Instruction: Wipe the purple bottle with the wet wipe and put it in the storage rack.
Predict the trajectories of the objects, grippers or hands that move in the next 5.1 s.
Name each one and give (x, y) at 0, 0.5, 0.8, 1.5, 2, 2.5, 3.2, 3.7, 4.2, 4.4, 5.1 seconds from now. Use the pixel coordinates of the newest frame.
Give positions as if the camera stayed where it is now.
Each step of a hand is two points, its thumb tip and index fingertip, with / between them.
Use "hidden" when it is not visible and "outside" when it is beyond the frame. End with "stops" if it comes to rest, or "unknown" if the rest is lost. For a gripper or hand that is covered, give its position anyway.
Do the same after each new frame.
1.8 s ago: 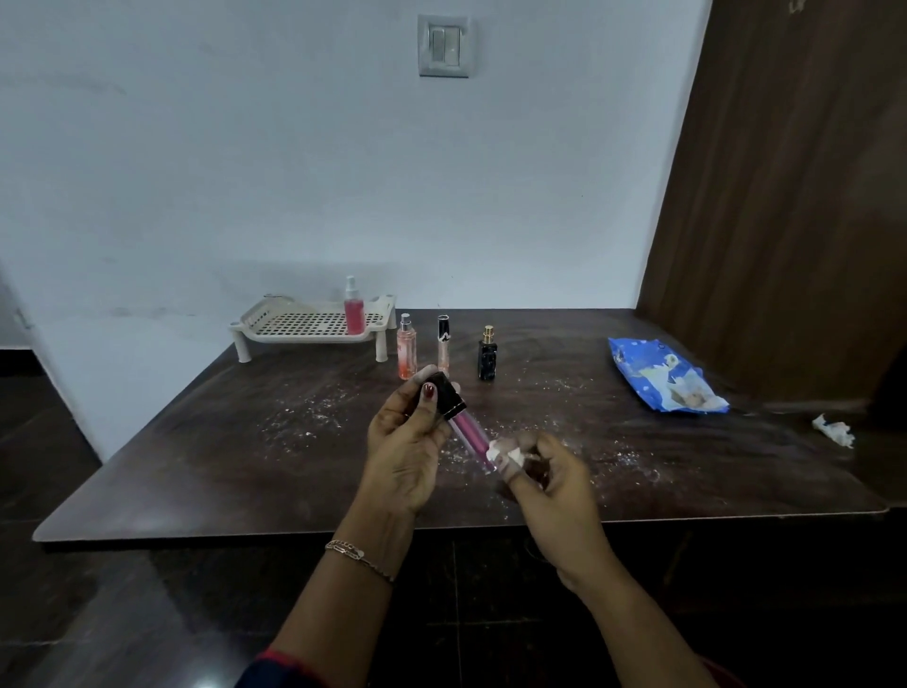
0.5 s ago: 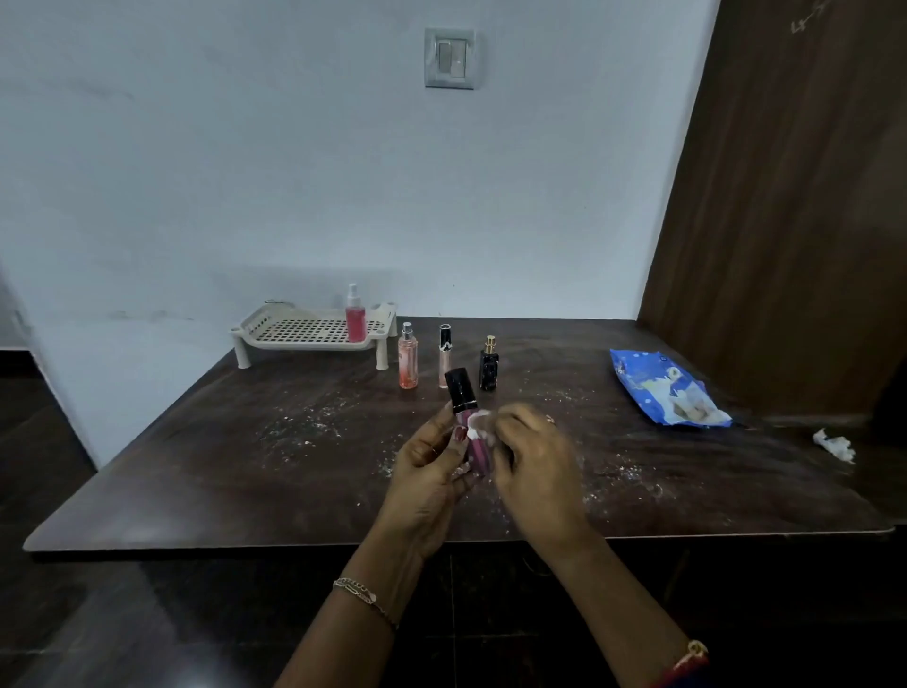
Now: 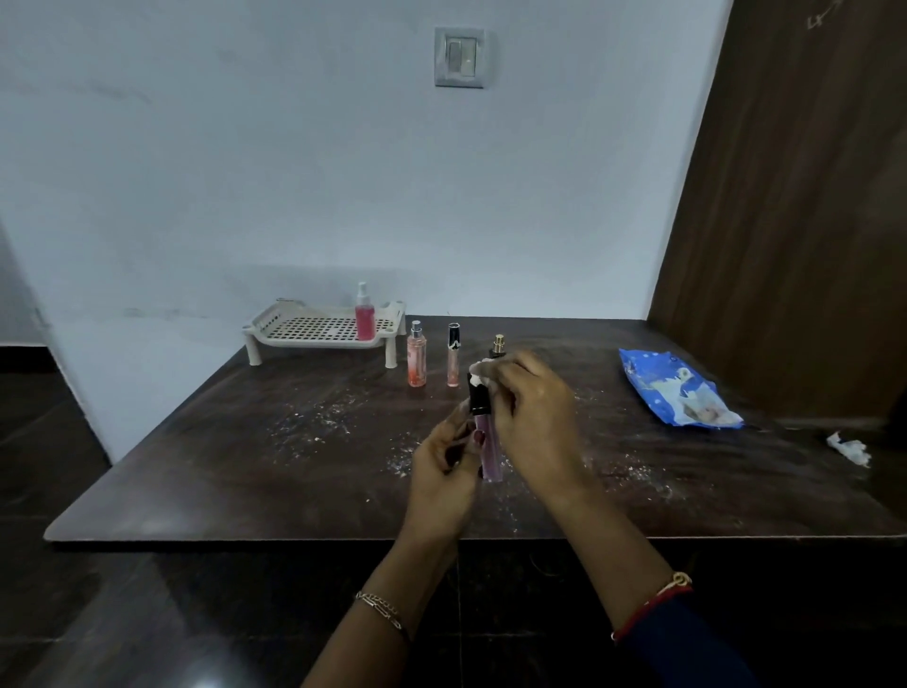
purple bottle with black cap: (486, 428) (473, 397) (482, 401) (481, 394) (486, 401) (473, 382) (455, 379) (474, 397) (475, 400) (478, 401) (458, 404)
small white wet wipe: (479, 376) (480, 414) (480, 378) (489, 378) (489, 381) (479, 394) (476, 425) (465, 341) (469, 379) (472, 343) (487, 358)
left hand: (480, 431)/(481, 400) (474, 415)/(481, 382) (482, 412)/(490, 387) (480, 409)/(485, 380) (486, 416)/(493, 385) (477, 393)/(482, 370) (454, 388)/(467, 365) (473, 406)/(485, 392) (474, 405)/(490, 389) (474, 409)/(490, 392) (464, 397)/(472, 410)
right hand: (494, 386)/(479, 368) (495, 418)/(479, 406) (494, 383)/(480, 372) (502, 394)/(489, 378) (500, 400)/(489, 381) (495, 409)/(480, 400) (493, 433)/(471, 419) (478, 344)/(464, 333) (479, 384)/(467, 376) (485, 347)/(472, 336) (485, 355)/(481, 346)

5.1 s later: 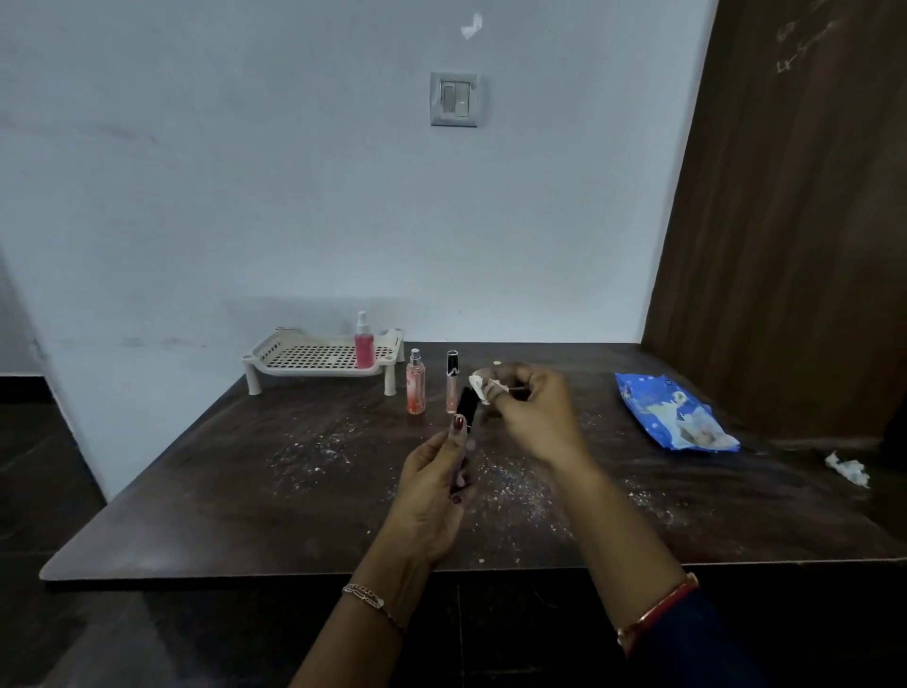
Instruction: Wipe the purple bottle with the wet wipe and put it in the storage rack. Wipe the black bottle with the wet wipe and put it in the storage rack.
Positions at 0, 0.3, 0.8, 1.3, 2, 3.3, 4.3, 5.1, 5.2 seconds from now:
purple bottle with black cap: (459, 433) (455, 443) (462, 437) (449, 420) (434, 408) (338, 337) stops
small white wet wipe: (486, 387) (471, 387) (478, 397) (446, 419) (434, 410) (375, 399) (411, 396) (537, 393) (541, 396)
left hand: (464, 426)/(473, 439) (449, 430)/(466, 424) (459, 416)/(481, 413) (451, 396)/(482, 387) (433, 393)/(461, 385) (342, 330)/(328, 328) (358, 327)/(320, 293) (493, 360)/(500, 359) (492, 361)/(499, 362)
right hand: (484, 384)/(480, 375) (473, 385)/(461, 374) (482, 399)/(473, 388) (458, 447)/(438, 411) (446, 423)/(429, 402) (380, 397)/(368, 395) (414, 393)/(408, 386) (542, 393)/(549, 401) (546, 397)/(542, 396)

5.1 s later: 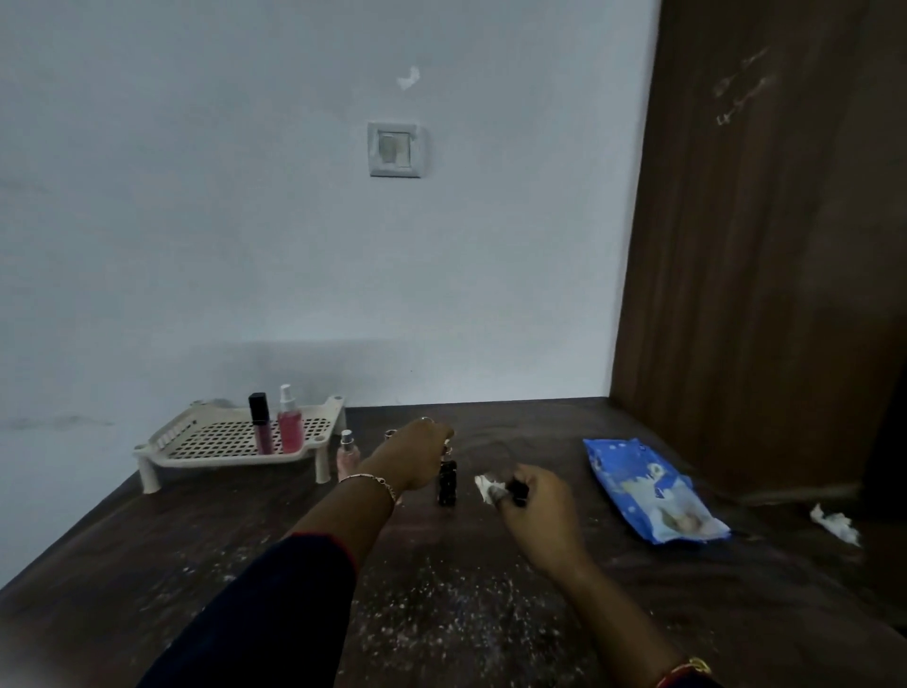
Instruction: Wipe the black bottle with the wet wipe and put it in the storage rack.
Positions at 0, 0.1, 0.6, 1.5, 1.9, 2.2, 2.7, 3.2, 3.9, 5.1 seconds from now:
black bottle with gold nozzle: (446, 477) (446, 477) (452, 498) (454, 608) (453, 610) (454, 609) (450, 614) (453, 610) (453, 603) (428, 607)
small white wet wipe: (490, 488) (496, 490) (503, 491) (478, 586) (462, 600) (467, 655) (462, 607) (465, 634) (458, 592) (445, 614)
left hand: (440, 442)/(449, 437) (439, 443)/(448, 441) (441, 460)/(448, 461) (457, 569)/(452, 566) (455, 570)/(450, 561) (458, 573)/(450, 568) (462, 582)/(453, 574) (463, 577)/(449, 574) (467, 559)/(445, 555) (413, 577)/(402, 564)
right hand: (496, 487)/(504, 500) (502, 490)/(497, 489) (507, 492)/(497, 485) (478, 583)/(476, 587) (460, 601)/(473, 619) (458, 644)/(465, 655) (473, 608)/(480, 628) (457, 637)/(475, 640) (467, 591)/(472, 604) (451, 607)/(455, 629)

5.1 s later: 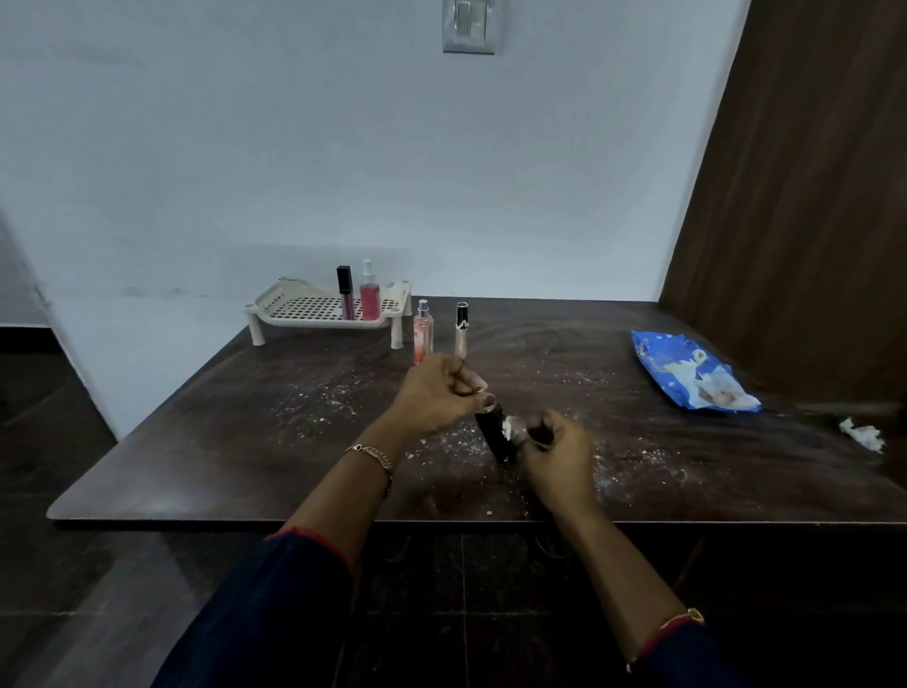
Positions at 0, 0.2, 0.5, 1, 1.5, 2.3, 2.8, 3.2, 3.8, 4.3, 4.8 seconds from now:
black bottle with gold nozzle: (495, 430) (495, 437) (489, 434) (483, 443) (490, 443) (497, 439) (475, 413) (475, 407) stops
small white wet wipe: (513, 428) (504, 417) (509, 444) (486, 438) (492, 420) (500, 419) (514, 409) (518, 398) (502, 390) (530, 401) (526, 390)
left hand: (488, 402)/(479, 392) (477, 410)/(474, 398) (474, 409)/(472, 394) (473, 411)/(476, 397) (484, 409)/(479, 400) (475, 407)/(482, 398) (442, 412)/(440, 398) (452, 422)/(447, 407) (463, 411)/(456, 398) (453, 416)/(446, 402) (457, 416)/(450, 398)
right hand: (516, 427)/(522, 436) (509, 419)/(505, 418) (516, 452)/(510, 452) (491, 443)/(493, 446) (494, 416)/(496, 416) (504, 424)/(501, 419) (509, 410)/(513, 401) (521, 404)/(512, 383) (515, 417)/(499, 384) (529, 407)/(527, 384) (513, 391)/(520, 386)

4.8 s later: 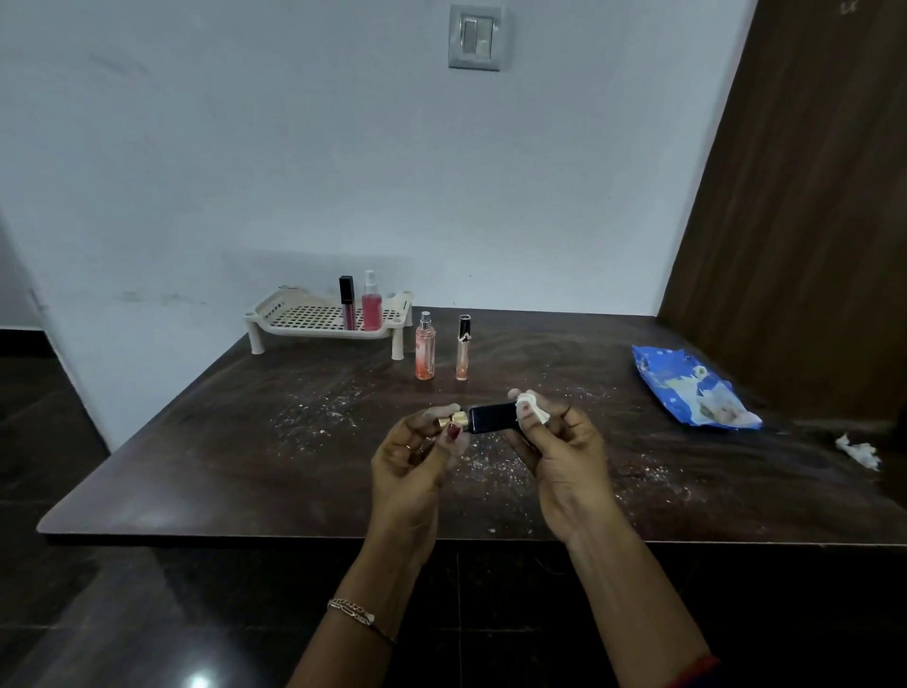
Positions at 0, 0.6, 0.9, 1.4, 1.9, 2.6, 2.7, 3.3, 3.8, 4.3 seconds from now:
black bottle with gold nozzle: (486, 418) (486, 416) (485, 410) (486, 414) (486, 415) (491, 410) (484, 405) (488, 404) (477, 409) (461, 416)
small white wet wipe: (533, 406) (557, 392) (472, 412) (477, 414) (533, 395) (540, 406) (527, 395) (550, 408) (510, 439) (490, 376)
left hand: (464, 432)/(457, 413) (488, 440)/(469, 410) (484, 442)/(470, 410) (487, 441)/(476, 408) (483, 439)/(469, 408) (488, 429)/(477, 400) (486, 425)/(475, 398) (484, 419)/(478, 394) (476, 410)/(489, 401) (453, 412)/(463, 402)
right hand: (520, 406)/(526, 402) (541, 385)/(546, 379) (484, 429)/(465, 410) (492, 438)/(471, 410) (537, 394)/(529, 380) (542, 399)/(533, 397) (521, 402)/(518, 395) (546, 401)/(542, 406) (499, 443)/(498, 396) (476, 385)/(483, 365)

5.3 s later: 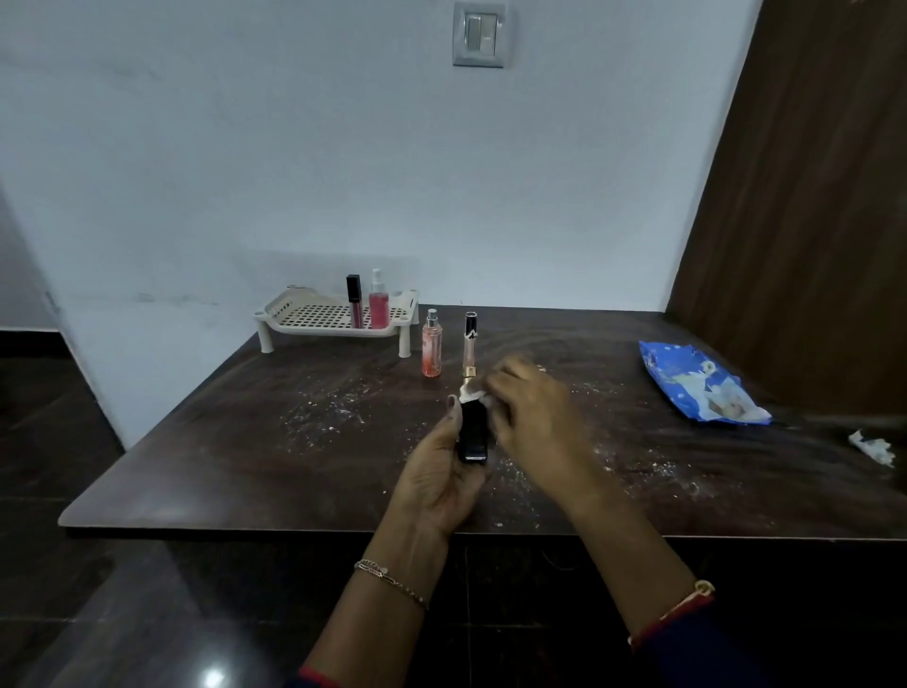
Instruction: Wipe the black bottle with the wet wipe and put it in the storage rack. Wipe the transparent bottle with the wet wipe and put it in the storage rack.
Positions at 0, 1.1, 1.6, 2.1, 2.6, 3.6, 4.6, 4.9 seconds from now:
black bottle with gold nozzle: (472, 423) (461, 421) (465, 401) (386, 380) (316, 287) (329, 307) (338, 305) (338, 305)
small white wet wipe: (473, 394) (467, 453) (463, 432) (455, 413) (384, 365) (364, 363) (487, 365) (523, 366)
left hand: (464, 403)/(486, 395) (447, 403)/(479, 397) (455, 387)/(485, 384) (379, 364)/(398, 366) (324, 274)/(304, 274) (342, 299)/(318, 300) (477, 305)/(478, 300) (481, 317)/(484, 314)
right hand: (492, 401)/(476, 387) (489, 463)/(462, 452) (484, 437)/(457, 431) (465, 418)/(450, 407) (388, 367)/(385, 364) (364, 364)/(360, 358) (487, 368)/(490, 367) (524, 368)/(528, 365)

